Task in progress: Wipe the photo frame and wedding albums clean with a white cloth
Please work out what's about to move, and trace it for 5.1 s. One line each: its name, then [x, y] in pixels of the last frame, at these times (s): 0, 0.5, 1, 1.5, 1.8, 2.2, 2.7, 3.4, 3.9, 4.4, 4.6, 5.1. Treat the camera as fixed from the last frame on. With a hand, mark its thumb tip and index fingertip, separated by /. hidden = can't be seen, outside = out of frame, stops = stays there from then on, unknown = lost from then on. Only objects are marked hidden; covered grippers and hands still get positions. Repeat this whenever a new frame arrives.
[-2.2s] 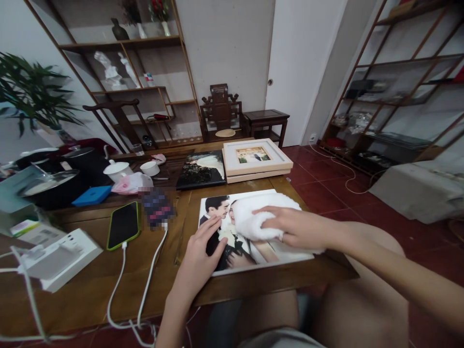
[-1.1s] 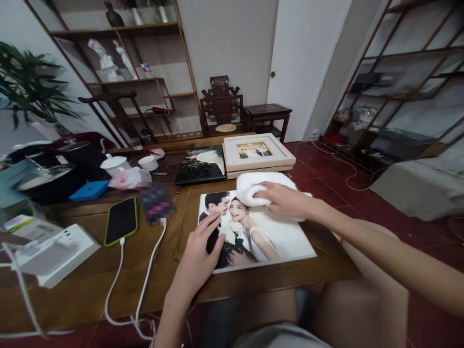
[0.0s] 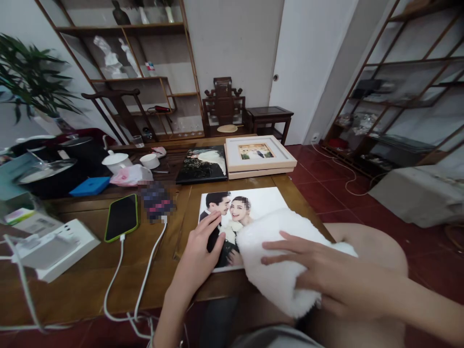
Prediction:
white cloth: [284, 255] [273, 190] [278, 239] [268, 223] [266, 241] [261, 201] [278, 216] [254, 255] [252, 193] [259, 191] [281, 195] [275, 224]
left hand: [224, 233]/[226, 217] [223, 234]/[225, 217] [224, 233]/[226, 217] [222, 234]/[225, 217] [224, 233]/[225, 217] [219, 231]/[225, 216] [219, 232]/[225, 217] [214, 229]/[218, 207] [226, 234]/[229, 220] stops
right hand: [323, 287]/[292, 298] [281, 203]/[265, 202] [300, 267]/[272, 271] [280, 253]/[256, 252] [290, 269]/[264, 273] [262, 223]/[244, 221] [294, 240]/[269, 235] [259, 300]/[246, 299] [256, 209]/[244, 209] [261, 202]/[249, 200] [287, 212]/[269, 207] [292, 251]/[265, 249]

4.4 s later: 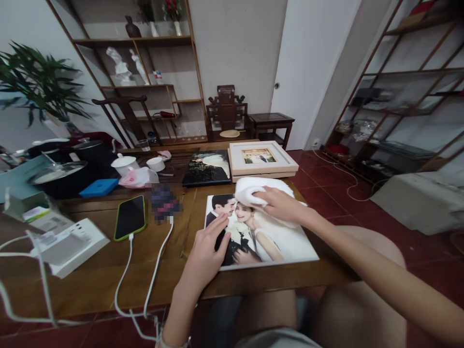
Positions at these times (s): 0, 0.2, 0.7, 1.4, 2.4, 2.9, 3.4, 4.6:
white cloth: [262, 193] [284, 197] [278, 225] [303, 269] [280, 252] [267, 200] [268, 233] [276, 195]
right hand: [265, 204]/[253, 202] [289, 214]/[272, 209] [295, 251]/[269, 248] [324, 310]/[296, 313] [303, 284]/[274, 289] [269, 223]/[251, 218] [285, 261]/[261, 260] [281, 213]/[262, 210]

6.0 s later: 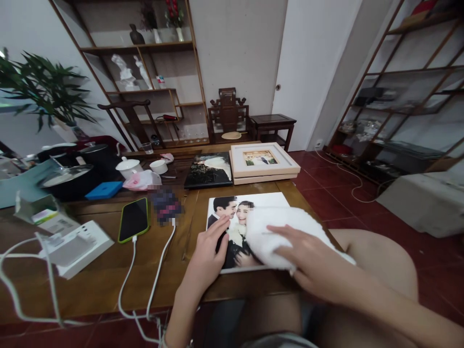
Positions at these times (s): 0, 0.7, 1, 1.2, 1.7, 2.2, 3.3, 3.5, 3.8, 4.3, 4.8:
white cloth: [286, 235] [253, 253] [294, 233] [297, 208] [228, 200] [284, 200] [278, 257] [270, 226] [274, 194] [277, 222] [223, 197]
left hand: [228, 235]/[233, 222] [210, 227]/[212, 206] [230, 236]/[234, 217] [230, 236]/[237, 224] [231, 236]/[237, 228] [231, 235]/[238, 225] [229, 234]/[236, 224] [227, 233]/[235, 223] [224, 233]/[233, 222] [222, 235]/[232, 222] [223, 234]/[232, 226]
right hand: [295, 266]/[269, 256] [254, 294]/[246, 292] [321, 262]/[288, 255] [305, 218]/[283, 211] [230, 217]/[221, 219] [294, 218]/[275, 214] [299, 290]/[269, 292] [294, 246]/[269, 248] [277, 207]/[259, 204] [296, 245]/[269, 241] [224, 213]/[215, 215]

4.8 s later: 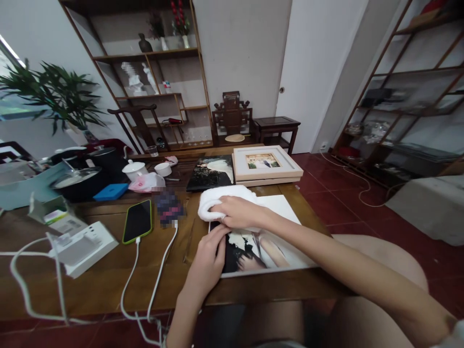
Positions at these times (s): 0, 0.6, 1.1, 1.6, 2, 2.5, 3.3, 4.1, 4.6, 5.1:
white cloth: [225, 200] [271, 206] [280, 266] [270, 201] [282, 242] [289, 220] [300, 233] [280, 208] [248, 259] [266, 253]
white wedding portrait frame with wooden stand: [258, 236] [258, 236] [258, 236] [258, 236] [258, 236] [258, 236] [252, 243] [197, 276] [203, 259] [207, 250]
left hand: [224, 238]/[234, 230] [226, 236]/[233, 223] [227, 237]/[231, 220] [223, 235]/[230, 220] [222, 234]/[227, 217] [221, 234]/[227, 219] [210, 232]/[203, 220] [162, 279]/[158, 258] [188, 263]/[183, 250] [196, 264]/[188, 240]
right hand: [226, 216]/[216, 218] [270, 228]/[252, 221] [311, 309]/[279, 309] [268, 220]/[252, 216] [306, 277]/[276, 272] [287, 249]/[266, 241] [317, 264]/[297, 261] [295, 228]/[287, 236] [229, 300]/[209, 275] [264, 310]/[248, 251]

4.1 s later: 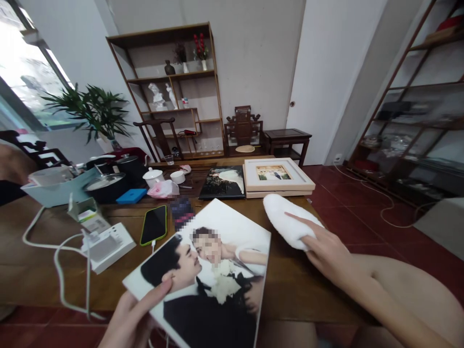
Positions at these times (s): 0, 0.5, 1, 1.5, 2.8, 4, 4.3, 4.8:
white cloth: [291, 220] [260, 268] [277, 262] [329, 291] [297, 230] [304, 246] [296, 236] [309, 263]
white wedding portrait frame with wooden stand: [210, 280] [217, 264] [221, 255] [270, 232] [261, 248] stops
left hand: [179, 279]/[174, 260] [203, 266]/[197, 254] [211, 268]/[202, 245] [223, 237]/[219, 231] [230, 251]/[215, 243] [232, 253]/[231, 236] [232, 253]/[233, 239] [230, 248]/[229, 228]
right hand: [308, 242]/[299, 250] [241, 307]/[222, 280] [275, 320]/[261, 258] [317, 231]/[306, 221] [303, 251]/[286, 252] [313, 271]/[290, 272] [308, 259]/[289, 259] [330, 286]/[309, 297]

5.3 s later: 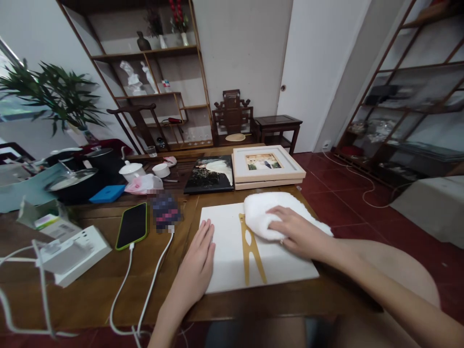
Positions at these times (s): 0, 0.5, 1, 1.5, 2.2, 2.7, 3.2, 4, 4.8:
white cloth: [278, 215] [281, 222] [294, 251] [292, 251] [294, 260] [272, 204] [283, 234] [261, 232] [254, 218]
right hand: [288, 237]/[271, 238] [298, 246]/[275, 246] [315, 275]/[285, 277] [307, 275]/[282, 279] [302, 279]/[284, 291] [272, 215]/[266, 219] [292, 253]/[279, 257] [262, 253]/[248, 251] [246, 233]/[234, 234]

